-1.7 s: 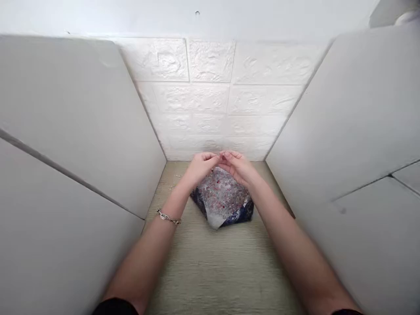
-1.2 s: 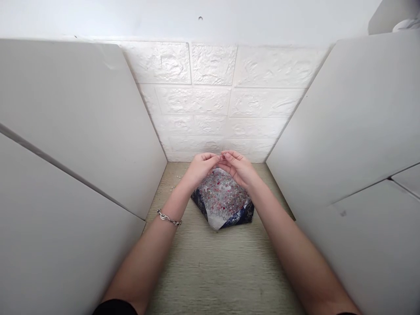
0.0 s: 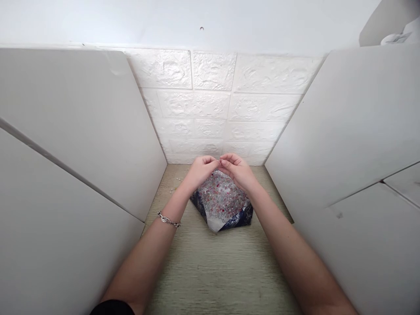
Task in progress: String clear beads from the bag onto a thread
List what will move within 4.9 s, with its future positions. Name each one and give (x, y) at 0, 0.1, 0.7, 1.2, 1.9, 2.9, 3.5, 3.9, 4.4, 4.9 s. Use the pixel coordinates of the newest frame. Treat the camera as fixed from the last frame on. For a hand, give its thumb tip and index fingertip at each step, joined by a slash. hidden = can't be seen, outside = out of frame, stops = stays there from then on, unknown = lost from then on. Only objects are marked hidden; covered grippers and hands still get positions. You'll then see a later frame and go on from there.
thin clear beading thread: (219, 161) (219, 161) (219, 163) (221, 162) (210, 159) (213, 162) (214, 163) (214, 162) (217, 163) (217, 159)
left hand: (221, 161)/(218, 169) (221, 161)/(218, 169) (222, 161)/(222, 170) (221, 160)/(219, 167) (209, 159)/(206, 162) (214, 160)/(212, 165) (216, 161)/(214, 166) (216, 162)/(214, 166) (219, 161)/(214, 168) (219, 157)/(218, 165)
right hand: (221, 162)/(222, 160) (221, 162)/(222, 160) (220, 165)/(222, 165) (228, 155)/(223, 160) (238, 183)/(233, 186) (235, 181)/(232, 181) (236, 181)/(233, 183) (233, 182)/(232, 185) (226, 168)/(225, 170) (225, 160)/(224, 160)

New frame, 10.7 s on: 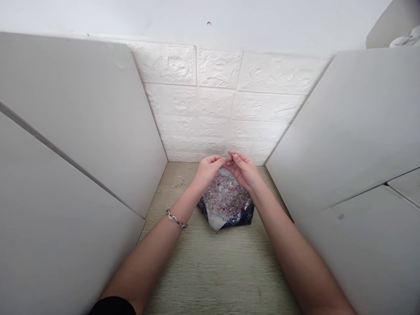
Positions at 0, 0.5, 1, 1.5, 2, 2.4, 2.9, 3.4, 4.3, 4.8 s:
right hand: (234, 156)/(231, 153) (230, 158)/(229, 154) (230, 158)/(229, 154) (229, 159)/(228, 155) (228, 159)/(228, 155) (226, 160)/(226, 157) (226, 162)/(225, 157) (227, 159)/(224, 158) (228, 158)/(222, 158) (231, 155)/(228, 159)

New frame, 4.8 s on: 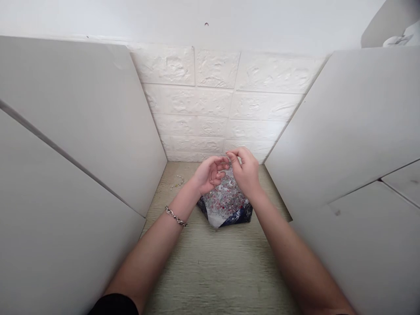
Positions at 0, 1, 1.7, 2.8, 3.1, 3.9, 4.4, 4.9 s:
thin clear beading thread: (226, 159) (177, 145) (173, 144) (213, 159) (222, 160) (213, 165) stops
left hand: (224, 159)/(227, 161) (176, 124)/(179, 131) (163, 117)/(173, 109) (210, 159)/(212, 157) (226, 159)/(224, 165) (218, 161)/(215, 165) (219, 164)/(215, 169) (221, 163)/(219, 167)
right hand: (230, 154)/(227, 158) (270, 153)/(270, 151) (263, 154)/(262, 153) (227, 159)/(226, 163) (225, 160)/(225, 167) (229, 202)/(226, 200) (226, 196)/(224, 198) (225, 162)/(225, 160)

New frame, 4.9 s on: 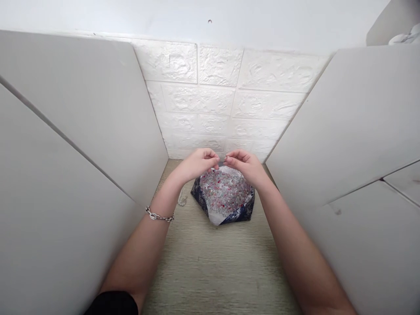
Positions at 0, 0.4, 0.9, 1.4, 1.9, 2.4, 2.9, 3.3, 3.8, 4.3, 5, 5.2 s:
thin clear beading thread: (217, 163) (221, 159) (227, 154) (228, 154) (226, 155) stops
left hand: (222, 160)/(220, 165) (226, 157)/(223, 161) (232, 153)/(230, 159) (232, 153)/(229, 159) (230, 154)/(228, 158) (228, 154)/(224, 160) (227, 151)/(223, 159) stops
right hand: (226, 160)/(226, 158) (229, 159)/(229, 156) (233, 155)/(233, 152) (232, 156)/(231, 153) (229, 156)/(230, 152) (227, 159)/(224, 157) (231, 155)/(232, 152) (229, 156)/(230, 153) stops

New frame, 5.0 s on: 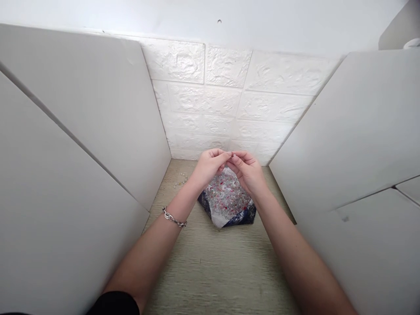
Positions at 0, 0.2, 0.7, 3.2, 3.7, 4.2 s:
thin clear beading thread: (230, 155) (230, 155) (229, 157) (219, 163) (215, 163) (222, 151)
left hand: (234, 153)/(226, 162) (234, 153)/(228, 163) (234, 155)/(232, 162) (222, 154)/(223, 156) (219, 155)/(220, 156) (225, 141)/(227, 147)

